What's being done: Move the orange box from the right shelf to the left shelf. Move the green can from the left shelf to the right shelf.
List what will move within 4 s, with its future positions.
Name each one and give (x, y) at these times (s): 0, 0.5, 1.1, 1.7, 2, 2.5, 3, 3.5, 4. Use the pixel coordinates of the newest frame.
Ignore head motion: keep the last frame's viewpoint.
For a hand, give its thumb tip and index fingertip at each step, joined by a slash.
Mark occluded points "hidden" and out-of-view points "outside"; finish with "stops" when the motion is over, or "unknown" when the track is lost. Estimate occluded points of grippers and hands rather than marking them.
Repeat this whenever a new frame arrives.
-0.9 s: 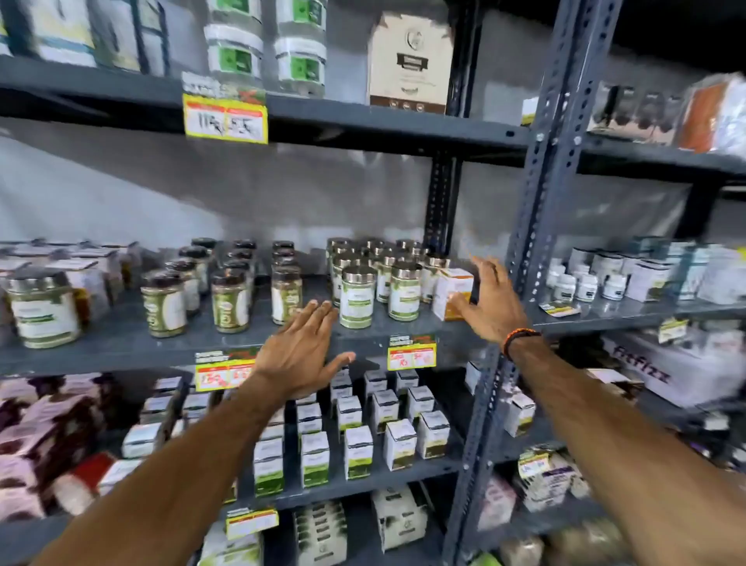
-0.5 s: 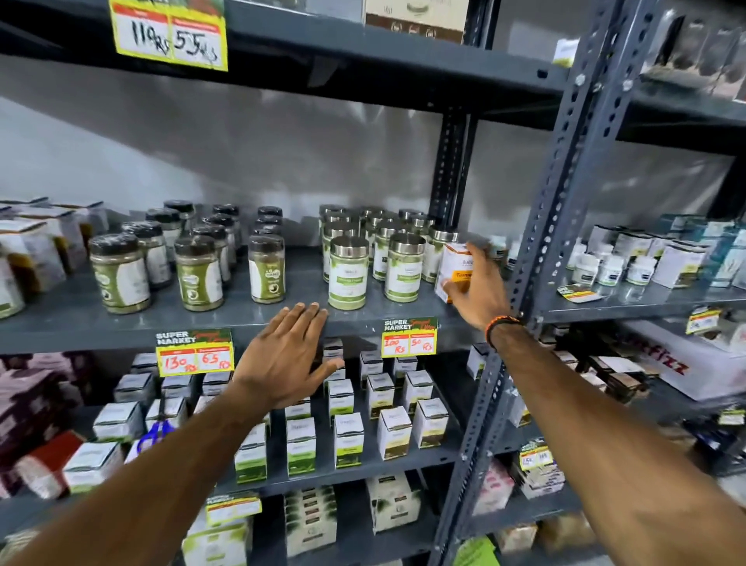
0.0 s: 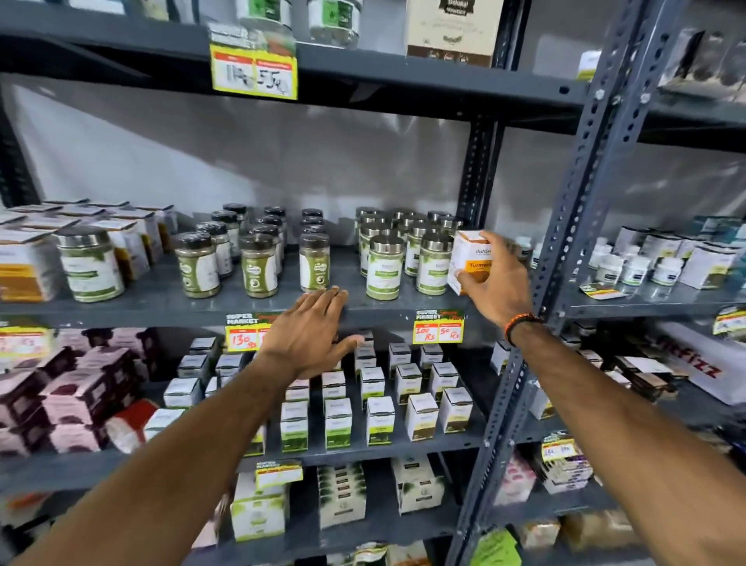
orange and white turmeric box: (470, 261) (210, 283) (124, 272) (131, 274) stops
green can with silver lid: (90, 265) (90, 265) (90, 265) (90, 265) (90, 264) (38, 235) (173, 272) (468, 290) (491, 274)
left hand: (362, 333)/(342, 288) (67, 351)/(56, 300) outside outside outside outside outside (328, 340)/(304, 297) (380, 330)/(357, 290)
right hand: (459, 275)/(484, 234) (180, 300)/(211, 245) (81, 286)/(119, 241) (25, 246)/(70, 203) (35, 255)/(96, 230) outside/(55, 193) (141, 253)/(187, 225) (453, 278)/(480, 249) (481, 266)/(507, 248)

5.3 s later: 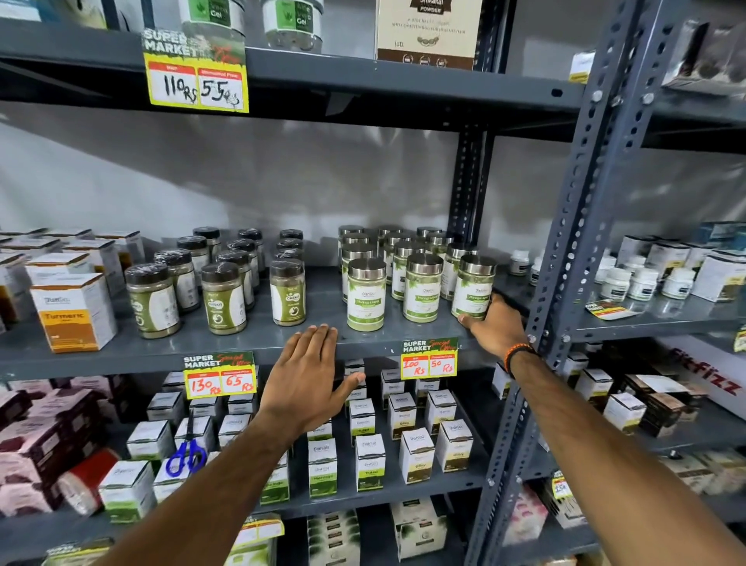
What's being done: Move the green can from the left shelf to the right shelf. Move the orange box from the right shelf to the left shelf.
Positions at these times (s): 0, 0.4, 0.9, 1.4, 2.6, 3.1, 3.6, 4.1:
orange and white turmeric box: (73, 312) (73, 312) (73, 312) (73, 312) (44, 308) (55, 307) (54, 306) (45, 306)
left hand: (361, 371)/(330, 327) (361, 372)/(329, 329) (359, 374)/(328, 327) (161, 405)/(129, 352) outside outside outside outside
right hand: (462, 318)/(475, 303) (461, 319)/(473, 304) (466, 326)/(496, 309) (346, 327)/(365, 297) (7, 318)/(29, 275) (8, 345)/(57, 304) (9, 342)/(45, 320) outside/(32, 323)

